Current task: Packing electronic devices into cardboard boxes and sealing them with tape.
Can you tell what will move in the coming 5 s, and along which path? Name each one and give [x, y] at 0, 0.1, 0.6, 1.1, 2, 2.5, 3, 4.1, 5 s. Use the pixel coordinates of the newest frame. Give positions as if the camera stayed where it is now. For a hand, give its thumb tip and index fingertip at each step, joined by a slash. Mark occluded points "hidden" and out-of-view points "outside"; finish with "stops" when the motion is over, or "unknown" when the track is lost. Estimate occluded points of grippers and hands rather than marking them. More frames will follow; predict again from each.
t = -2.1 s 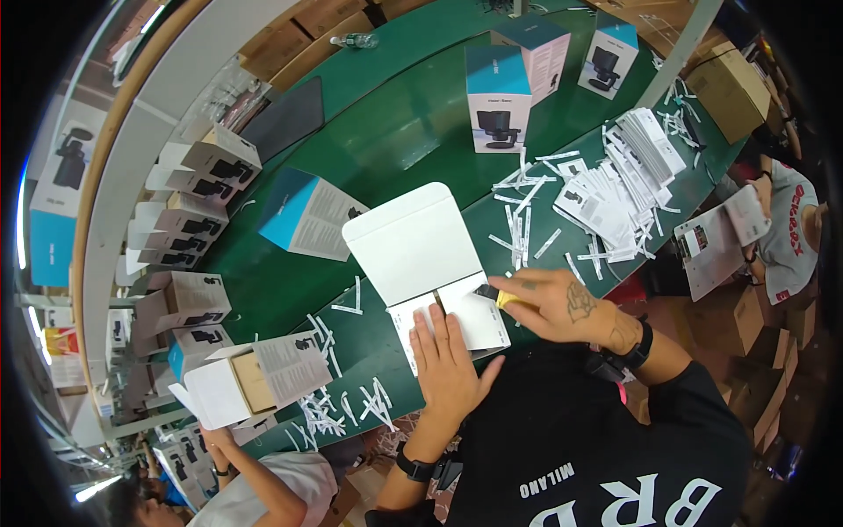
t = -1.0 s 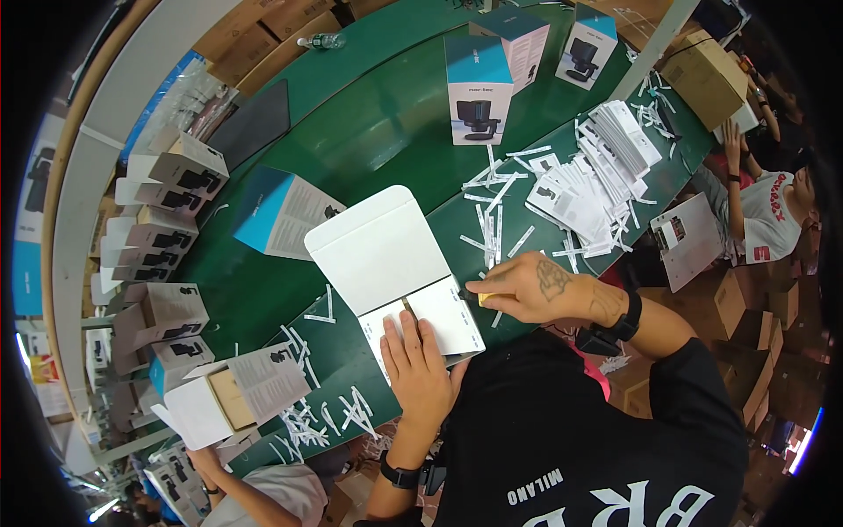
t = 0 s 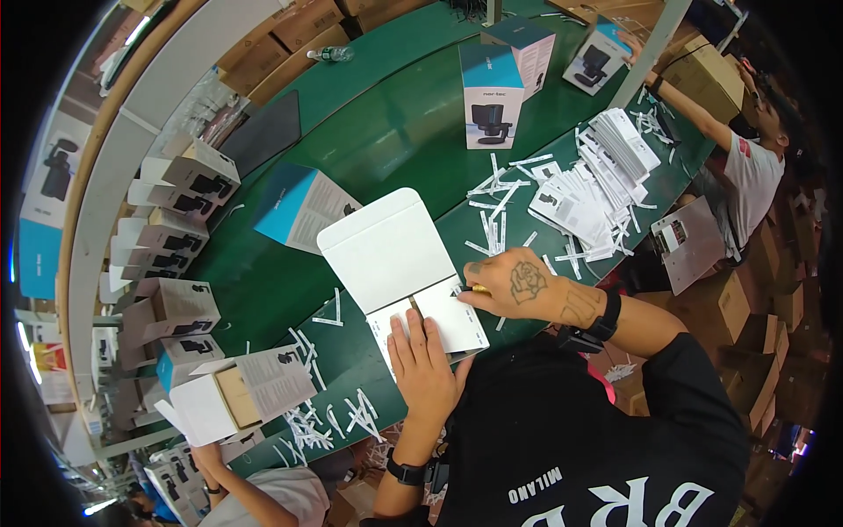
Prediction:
white and blue product box: [408, 292] [410, 293] [404, 292] [405, 297] [403, 291] [400, 295] [399, 294] [401, 344] [378, 345]
yellow utility knife: [478, 289] [482, 289] [498, 248] [402, 325] [392, 325] [391, 318] [388, 332] [478, 360] [447, 359]
left hand: [470, 354]/[428, 322] [470, 355]/[428, 322] [454, 361]/[431, 331] [459, 361]/[447, 345] [458, 362]/[446, 349] [455, 363]/[442, 347] [454, 363]/[442, 350] [406, 364]/[416, 344] [397, 356]/[411, 336]
right hand: [468, 299]/[479, 286] [469, 295]/[482, 285] [494, 257]/[497, 251] [406, 333]/[401, 324] [380, 334]/[384, 322] [388, 328]/[392, 317] [377, 333]/[386, 329] [474, 375]/[466, 354] [436, 363]/[445, 346]

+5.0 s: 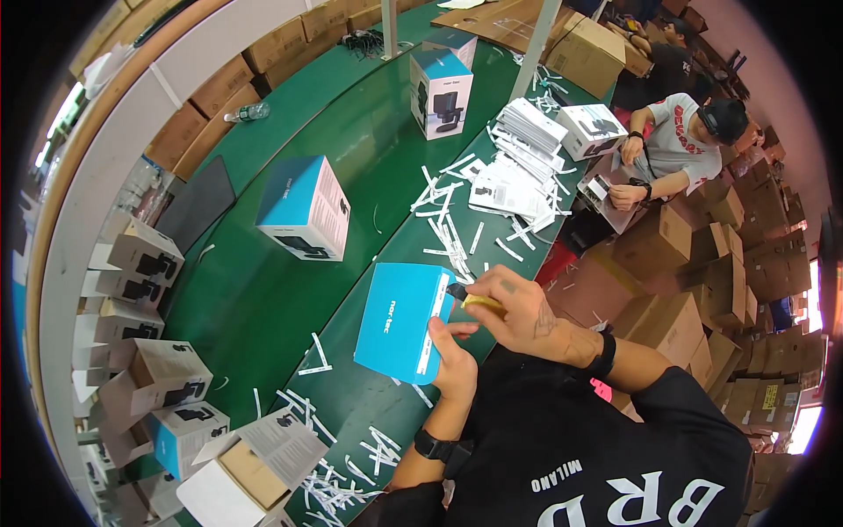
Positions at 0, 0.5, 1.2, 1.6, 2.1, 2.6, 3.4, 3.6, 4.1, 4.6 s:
yellow utility knife: [478, 300] [469, 302] [473, 289] [524, 255] [510, 278] [488, 293] [488, 312] [489, 310] [494, 322] [493, 329]
white tape backing strip: [433, 324] [431, 340] [433, 332] [484, 235] hidden hidden hidden hidden hidden hidden
left hand: [431, 320]/[432, 306] [434, 323]/[440, 307] [439, 322]/[441, 306] [437, 325]/[434, 306] [437, 343]/[420, 322] [455, 354]/[439, 327] [466, 396]/[450, 371] [440, 384]/[416, 361] [430, 370]/[391, 339] [459, 357]/[433, 314]
right hand: [470, 308]/[471, 290] [459, 315]/[467, 293] [457, 299]/[470, 290] [509, 228]/[511, 227] [485, 304]/[479, 260] [472, 340]/[455, 291] [465, 336]/[460, 305] [468, 334]/[463, 304] [478, 333]/[466, 309] [477, 334]/[474, 315]

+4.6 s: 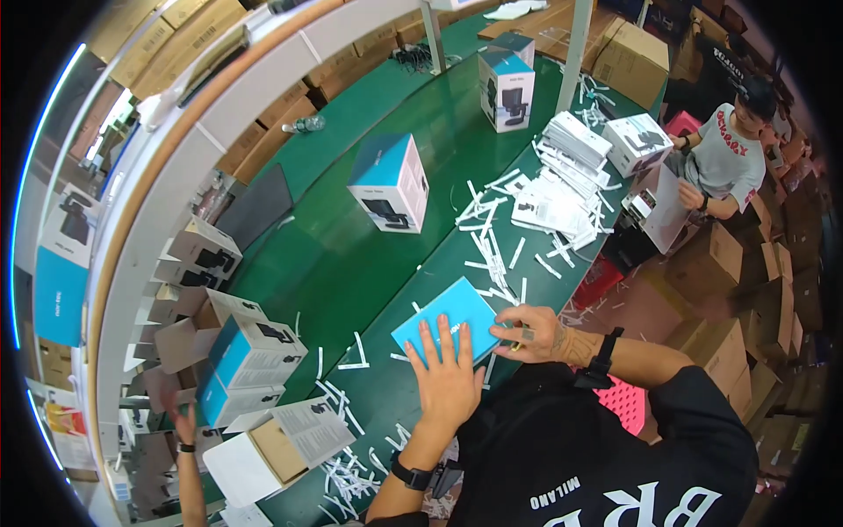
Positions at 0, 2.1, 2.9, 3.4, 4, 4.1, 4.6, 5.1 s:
white and blue product box: [448, 327] [368, 205] stops
white and blue product box: [217, 323] [217, 323] [217, 323] [217, 323] [262, 270] [281, 247] [374, 280] [437, 327]
yellow utility knife: [514, 343] [563, 341] [547, 344] [546, 340] [570, 333] [571, 336] [563, 215] [542, 230]
bunch of white instruction leaflets: hidden hidden hidden hidden hidden hidden [544, 203] [525, 238]
left hand: [481, 366]/[459, 324] [308, 461]/[294, 459] outside [239, 441]/[222, 415] [229, 263]/[224, 264] [234, 247]/[230, 250] [356, 335]/[361, 325] [432, 402]/[410, 374]
right hand: [500, 346]/[495, 328] [560, 358]/[558, 349] [546, 361]/[547, 351] [545, 356]/[545, 348] [562, 350]/[563, 342] [560, 350]/[560, 343] [556, 231]/[565, 224] [535, 243]/[548, 229]

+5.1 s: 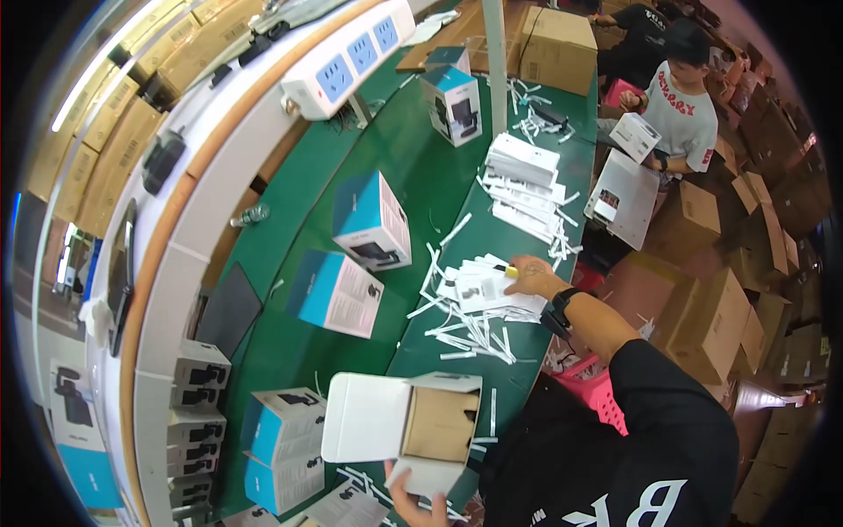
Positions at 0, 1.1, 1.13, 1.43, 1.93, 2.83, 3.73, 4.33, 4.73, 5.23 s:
white and blue product box: [421, 422] [412, 437] [412, 438] [407, 435] [406, 444] [413, 429] [415, 422] [400, 429] [405, 422] [405, 423]
yellow utility knife: [510, 273] [464, 477] [468, 478] [429, 479] [489, 451] [498, 410] [484, 415] [514, 332] [429, 450] [427, 453]
bunch of white instruction leaflets: [494, 287] [488, 306] stops
left hand: [433, 487]/[408, 469] [436, 493]/[393, 484] [436, 493]/[393, 484] [434, 493]/[395, 483] [424, 495]/[385, 488] [499, 448]/[443, 428] [506, 444]/[441, 426] [492, 452]/[451, 435] [493, 452]/[469, 435] [477, 457]/[468, 445]
right hand: [505, 290]/[516, 269] [445, 480]/[441, 468] [448, 481]/[442, 470] [417, 492]/[388, 473] [479, 471]/[456, 461] [502, 421]/[485, 403] [480, 421]/[478, 410] [510, 339]/[515, 325] [431, 455]/[429, 440] [425, 458]/[428, 448]

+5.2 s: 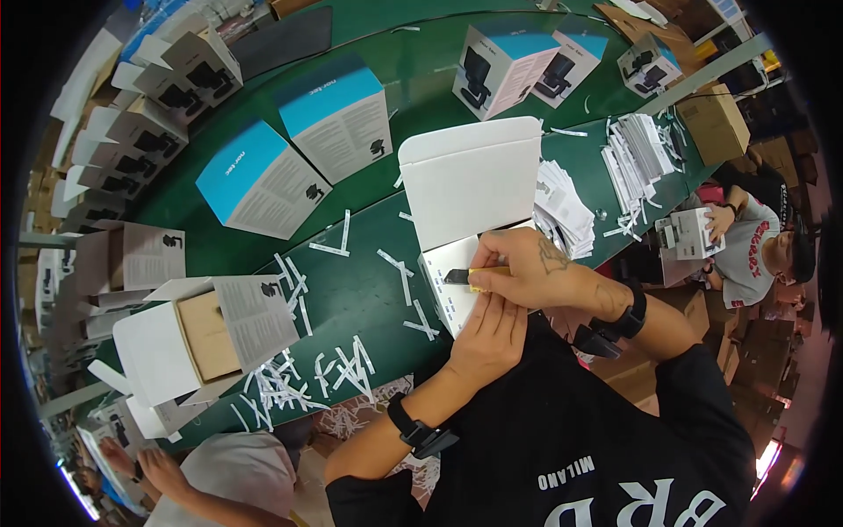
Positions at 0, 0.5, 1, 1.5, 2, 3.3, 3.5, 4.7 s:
white and blue product box: [474, 227] [473, 229] [475, 231] [460, 227] [476, 267] [437, 284] [432, 283] [424, 294]
yellow utility knife: [479, 277] [451, 279] [573, 199] [537, 172] [555, 219] [520, 357] [513, 309] [519, 270]
white tape backing strip: [440, 294] [436, 304] [556, 181] hidden hidden hidden hidden hidden
left hand: [515, 323]/[519, 301] [509, 327]/[511, 309] [509, 321]/[515, 296] [499, 313]/[483, 282] [499, 306]/[473, 274] [451, 314]/[446, 279] [444, 314]/[442, 280] [466, 352]/[459, 307]
right hand: [477, 281]/[482, 273] [448, 291]/[453, 276] [571, 184]/[570, 189] [544, 142]/[523, 154] [551, 170]/[508, 178] [506, 312]/[502, 330] [492, 312]/[496, 317] [481, 314]/[480, 248]

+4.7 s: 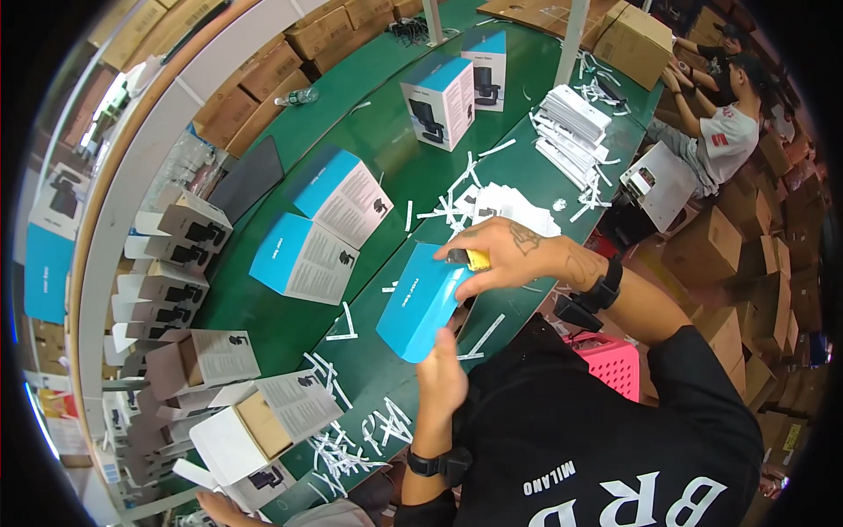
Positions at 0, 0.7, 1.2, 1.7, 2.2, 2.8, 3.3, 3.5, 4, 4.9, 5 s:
yellow utility knife: [474, 260] [486, 308] [483, 315] [481, 315] [489, 318] [492, 312] [486, 317] [494, 315] [482, 331] [469, 336] [473, 331]
left hand: [463, 327]/[450, 303] [449, 381]/[433, 362] [422, 355]/[404, 336] [421, 362]/[404, 330] [409, 358]/[399, 331] [406, 353]/[403, 339] [408, 341]/[374, 321] [415, 349]/[377, 328] [427, 341]/[385, 309] [429, 325]/[408, 268] [424, 330]/[403, 267]
right hand: [463, 299]/[444, 259] [466, 330]/[460, 298] [468, 324]/[457, 298] [467, 329]/[456, 301] [477, 318]/[457, 302] [482, 315]/[459, 298] [475, 320]/[458, 299] [479, 319]/[463, 296] [468, 332]/[454, 310] [453, 330]/[446, 323] [460, 323]/[452, 317]

